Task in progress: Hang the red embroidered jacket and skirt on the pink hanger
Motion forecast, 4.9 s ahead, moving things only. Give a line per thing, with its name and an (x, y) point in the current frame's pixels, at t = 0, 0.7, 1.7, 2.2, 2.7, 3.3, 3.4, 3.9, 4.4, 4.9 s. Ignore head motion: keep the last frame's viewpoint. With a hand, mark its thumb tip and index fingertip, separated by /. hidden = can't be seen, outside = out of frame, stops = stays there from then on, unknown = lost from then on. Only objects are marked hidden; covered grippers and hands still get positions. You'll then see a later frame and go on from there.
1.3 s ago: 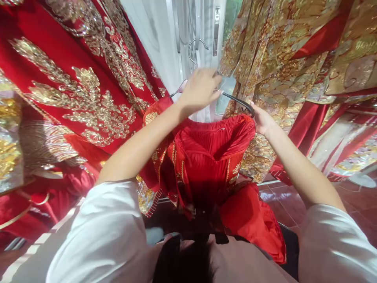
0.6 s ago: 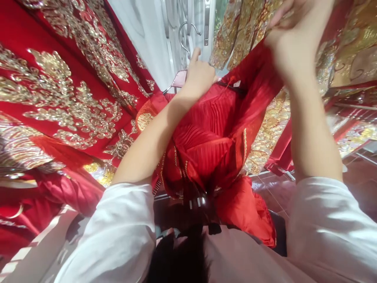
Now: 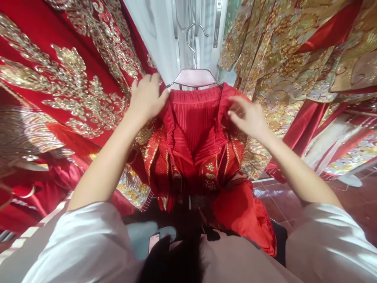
red pleated embroidered skirt: (193, 143) (191, 141) (195, 138) (194, 142) (194, 143) (195, 134) (194, 132) (197, 137) stops
left hand: (173, 89)/(167, 76) (162, 74)/(152, 88) (166, 83)/(157, 96) (163, 93)/(153, 102) (169, 97)/(166, 89) (186, 145)/(186, 152) (191, 148)/(191, 153) (195, 170)/(191, 168) (194, 177)/(195, 180) (192, 180)/(193, 187)
right hand: (226, 116)/(225, 99) (221, 81)/(232, 94) (227, 83)/(226, 86) (242, 89)/(245, 103) unknown

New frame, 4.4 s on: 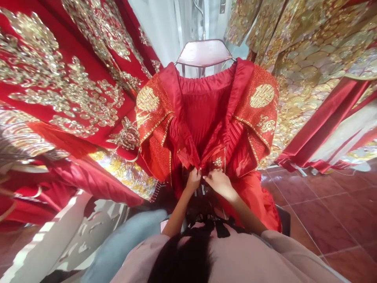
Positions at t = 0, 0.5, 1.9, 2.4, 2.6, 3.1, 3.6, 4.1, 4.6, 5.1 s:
left hand: (201, 170)/(202, 173) (200, 174)/(200, 180) (200, 156)/(202, 156) (205, 159)/(206, 161) (206, 161)/(207, 164) (197, 151)/(204, 150) (210, 149)/(211, 148) (204, 151)/(204, 160) (207, 150)/(205, 161) (144, 97)/(128, 101)
right hand: (206, 176)/(209, 178) (194, 173)/(197, 179) (202, 148)/(201, 154) (201, 140)/(200, 150) (202, 144)/(204, 151) (201, 164)/(203, 170) (204, 165)/(204, 169) (206, 151)/(203, 149) (212, 149)/(208, 146) (276, 99)/(272, 103)

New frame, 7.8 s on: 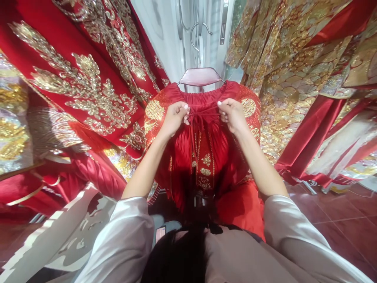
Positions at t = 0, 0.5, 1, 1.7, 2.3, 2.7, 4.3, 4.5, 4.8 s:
red pleated embroidered skirt: (201, 141) (199, 141) (201, 139) (203, 139) (201, 109) stops
red embroidered jacket: (240, 208) (240, 208) (240, 208) (240, 208) (245, 210) (247, 214) (203, 171) (211, 167) (215, 165)
left hand: (190, 106)/(189, 111) (171, 90)/(168, 84) (158, 88)/(151, 101) (173, 81)/(168, 90) (221, 191)/(218, 184) (226, 217)/(226, 213) (138, 180)/(141, 172) unknown
right hand: (215, 101)/(225, 108) (239, 95)/(241, 85) (265, 93)/(248, 101) (235, 82)/(238, 87) (250, 176)/(250, 172) (243, 187)/(244, 185) (253, 126)/(241, 120) unknown

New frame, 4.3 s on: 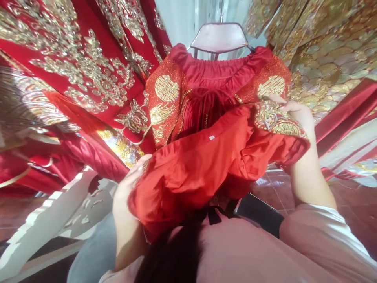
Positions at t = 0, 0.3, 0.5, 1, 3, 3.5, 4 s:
red embroidered jacket: (212, 161) (219, 156) (222, 154) (204, 166) (148, 119) (136, 111) (134, 117)

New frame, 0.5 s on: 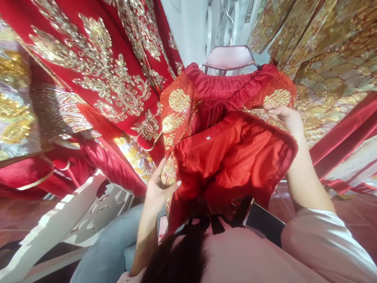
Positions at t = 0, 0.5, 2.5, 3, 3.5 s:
red embroidered jacket: (230, 161) (213, 173) (162, 127) (151, 121) (151, 126)
left hand: (177, 179)/(165, 158) (185, 164)/(169, 149) (179, 74)/(172, 45) (150, 67)/(139, 55) (136, 68)/(137, 70)

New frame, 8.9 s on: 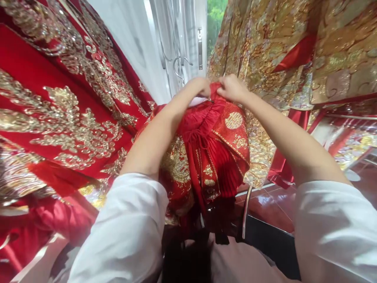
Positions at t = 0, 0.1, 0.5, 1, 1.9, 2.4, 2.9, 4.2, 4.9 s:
red pleated embroidered skirt: (209, 153) (209, 153) (209, 153) (209, 153) (209, 153) (214, 158) (190, 180) stops
red embroidered jacket: (177, 161) (178, 161) (174, 165) (176, 163) (257, 105) (263, 110) (194, 150) (192, 145) (195, 152)
right hand: (217, 90)/(216, 92) (218, 91)/(219, 87) (223, 91)/(226, 98) (248, 97)/(244, 103) (278, 90)/(277, 101) (262, 116)/(258, 112) (224, 160)/(220, 153) (212, 84)/(210, 95) (237, 105)/(226, 111)

